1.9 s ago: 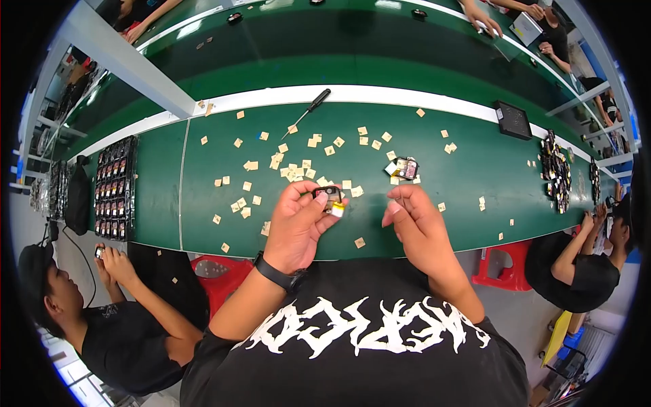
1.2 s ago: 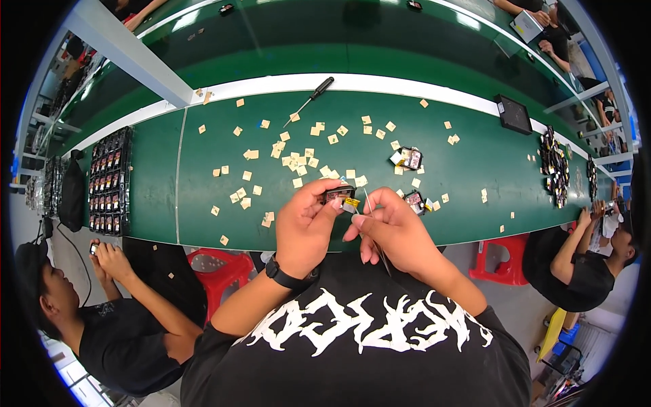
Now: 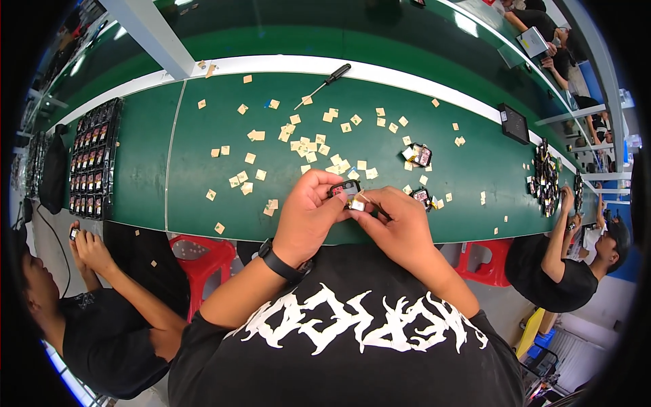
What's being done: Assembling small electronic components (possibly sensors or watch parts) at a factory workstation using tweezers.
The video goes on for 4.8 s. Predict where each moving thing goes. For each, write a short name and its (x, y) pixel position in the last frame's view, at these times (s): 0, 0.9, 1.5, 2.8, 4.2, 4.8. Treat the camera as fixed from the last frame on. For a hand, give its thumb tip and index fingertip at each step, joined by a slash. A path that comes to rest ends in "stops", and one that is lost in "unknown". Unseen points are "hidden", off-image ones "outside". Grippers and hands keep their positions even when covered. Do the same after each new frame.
metal tweezers: (372, 200) (365, 188) (384, 190) (391, 237) (429, 198) (411, 204)
black watch case with circuit board and battery: (345, 192) (342, 196) (345, 199) (355, 243) (148, 179) (146, 179)
black watch case with circuit board and battery: (420, 199) (420, 199) (420, 199) (420, 199) (414, 200) (355, 197)
left hand: (342, 193)/(340, 182) (346, 199)/(345, 188) (343, 204)/(347, 196) (338, 255)/(362, 223) (141, 156)/(131, 160) (357, 203)/(361, 181)
right hand: (360, 215)/(360, 198) (356, 203)/(353, 201) (354, 198)/(369, 196) (369, 238)/(371, 242) (408, 216)/(423, 192) (394, 222)/(396, 202)

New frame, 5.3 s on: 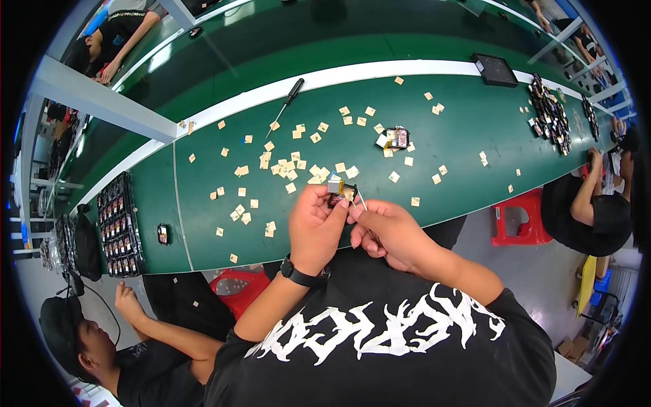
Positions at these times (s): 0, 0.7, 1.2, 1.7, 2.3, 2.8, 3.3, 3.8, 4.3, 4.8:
metal tweezers: (364, 206) (363, 209) (375, 189) (374, 196) (388, 198) (383, 198) (381, 193) (389, 185) (375, 186) (370, 211)
left hand: (344, 200)/(338, 188) (345, 202)/(343, 179) (352, 205)/(360, 187) (348, 204)/(355, 189) (348, 204)/(355, 190) (348, 207)/(356, 188) (350, 209)/(357, 185) (351, 207)/(358, 184) (351, 211)/(359, 186) (344, 202)/(345, 174)
right hand: (356, 209)/(352, 222) (365, 209)/(360, 221) (361, 201)/(362, 190) (368, 209)/(373, 208) (372, 209)/(373, 208) (366, 207)/(367, 202) (366, 204)/(366, 202) (365, 194)/(373, 194) (358, 198)/(364, 194) (365, 209)/(352, 185)

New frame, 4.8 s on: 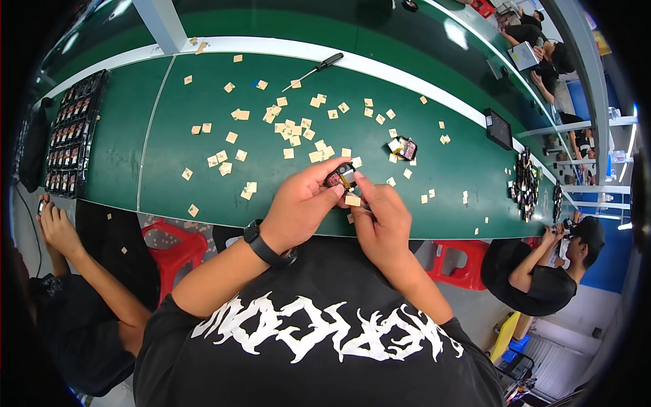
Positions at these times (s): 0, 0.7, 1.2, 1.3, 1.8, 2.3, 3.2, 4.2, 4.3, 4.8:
metal tweezers: (363, 207) (357, 210) (365, 195) (366, 195) (359, 209) (356, 192) (359, 191) (370, 191) (373, 190) (376, 190)
black watch case with circuit board and battery: (341, 178) (336, 179) (334, 187) (334, 190) (337, 201) (337, 171) (334, 170) (331, 168) (331, 169) (335, 177)
left hand: (341, 188)/(350, 162) (334, 187)/(346, 161) (330, 177)/(333, 167) (329, 177)/(331, 167) (322, 177)/(328, 172) (331, 166)/(332, 161) (337, 177)/(341, 169) (331, 164)/(334, 159) (332, 165)/(335, 160) (337, 175)/(341, 164)
right hand: (355, 203)/(357, 175) (339, 209)/(345, 175) (360, 199)/(366, 216) (357, 201)/(362, 216) (352, 216)/(352, 224) (354, 202)/(352, 196) (361, 200)/(363, 198) (369, 197)/(370, 195) (371, 196)/(372, 195) (374, 195)/(375, 195)

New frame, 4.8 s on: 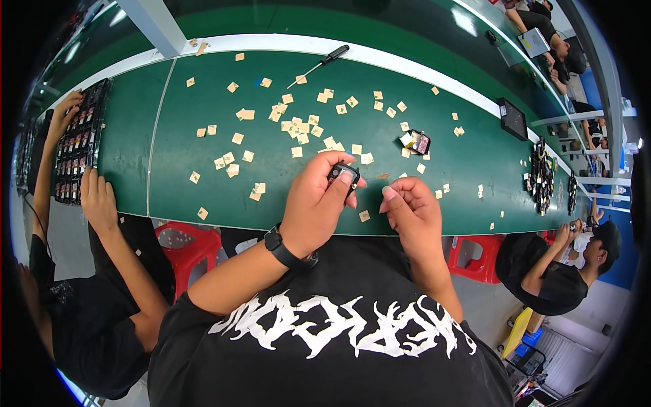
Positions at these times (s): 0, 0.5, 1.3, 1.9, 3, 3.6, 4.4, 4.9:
metal tweezers: (389, 186) (394, 185) (414, 175) (381, 252) (429, 146) (384, 175) (359, 185) (356, 189)
black watch case with circuit board and battery: (344, 178) (347, 183) (343, 205) (354, 228) (138, 158) (145, 155) hidden hidden
black watch case with circuit board and battery: (418, 142) (418, 142) (418, 142) (418, 142) (418, 143) (349, 170) (342, 176) (339, 178)
left hand: (347, 173)/(352, 161) (349, 183)/(354, 166) (341, 218)/(356, 176) (332, 241)/(380, 198) (136, 154)/(132, 146) (348, 177)/(351, 155) (344, 184)/(341, 165) (343, 187)/(339, 164)
right hand: (387, 192)/(388, 192) (393, 191)/(393, 191) (404, 181)/(405, 180) (378, 239)/(374, 227) (414, 156)/(427, 137) (369, 194)/(373, 169) (358, 198)/(360, 201) (358, 202)/(363, 202)

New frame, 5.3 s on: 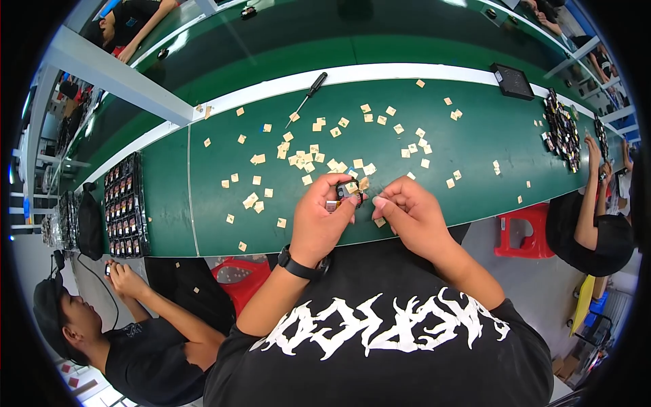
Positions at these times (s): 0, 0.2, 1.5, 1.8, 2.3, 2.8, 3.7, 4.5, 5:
metal tweezers: (373, 196) (371, 198) (367, 201) (391, 185) (391, 194) (388, 200) (394, 180) (497, 168) (556, 174)
black watch case with circuit board and battery: (349, 191) (351, 194) (350, 209) (359, 199) (356, 197) (354, 198) (354, 201) (343, 193) (315, 184)
left hand: (354, 199)/(350, 180) (356, 200)/(353, 182) (366, 217)/(373, 202) (361, 204)/(367, 189) (359, 205)/(361, 191) (358, 202)/(356, 197) (359, 209)/(361, 202) (350, 201)/(355, 179) (300, 191)/(296, 172)
right hand: (380, 201)/(385, 202) (374, 209)/(379, 211) (359, 207)/(355, 193) (381, 194)/(385, 197) (382, 205)/(379, 190) (373, 206)/(379, 204) (371, 199)/(384, 187) (494, 169)/(491, 172) (548, 170)/(555, 179)

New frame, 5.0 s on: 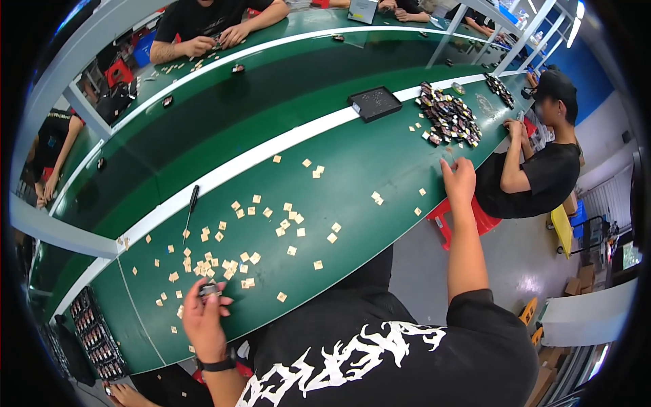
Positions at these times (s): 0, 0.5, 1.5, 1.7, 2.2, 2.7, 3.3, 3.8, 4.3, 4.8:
metal tweezers: (454, 161) hidden hidden hidden (412, 152) (334, 257) (303, 274) (301, 271) (305, 265) (306, 271)
black watch case with circuit board and battery: (209, 292) (133, 337) (130, 334) (130, 334) (130, 334) (130, 334) (130, 334) (130, 334) (130, 334) hidden
black watch case with circuit board and battery: hidden hidden (430, 133) (436, 135) (389, 159) (294, 273) (286, 272) stops
left hand: (212, 294)/(204, 279) (132, 332)/(135, 331) (144, 335)/(143, 328) (163, 330)/(159, 319) (288, 290)/(271, 252) (299, 283)/(301, 253) (278, 284)/(280, 258) (285, 281)/(283, 260) stops
right hand: (443, 162)/(455, 165) (426, 134)/(438, 122) (437, 127)/(444, 129) (443, 127)/(446, 128) (403, 157)/(406, 151) (330, 266)/(325, 261) (303, 282)/(306, 287) (301, 281)/(304, 287) (304, 275)/(303, 270) (304, 282)/(294, 267)

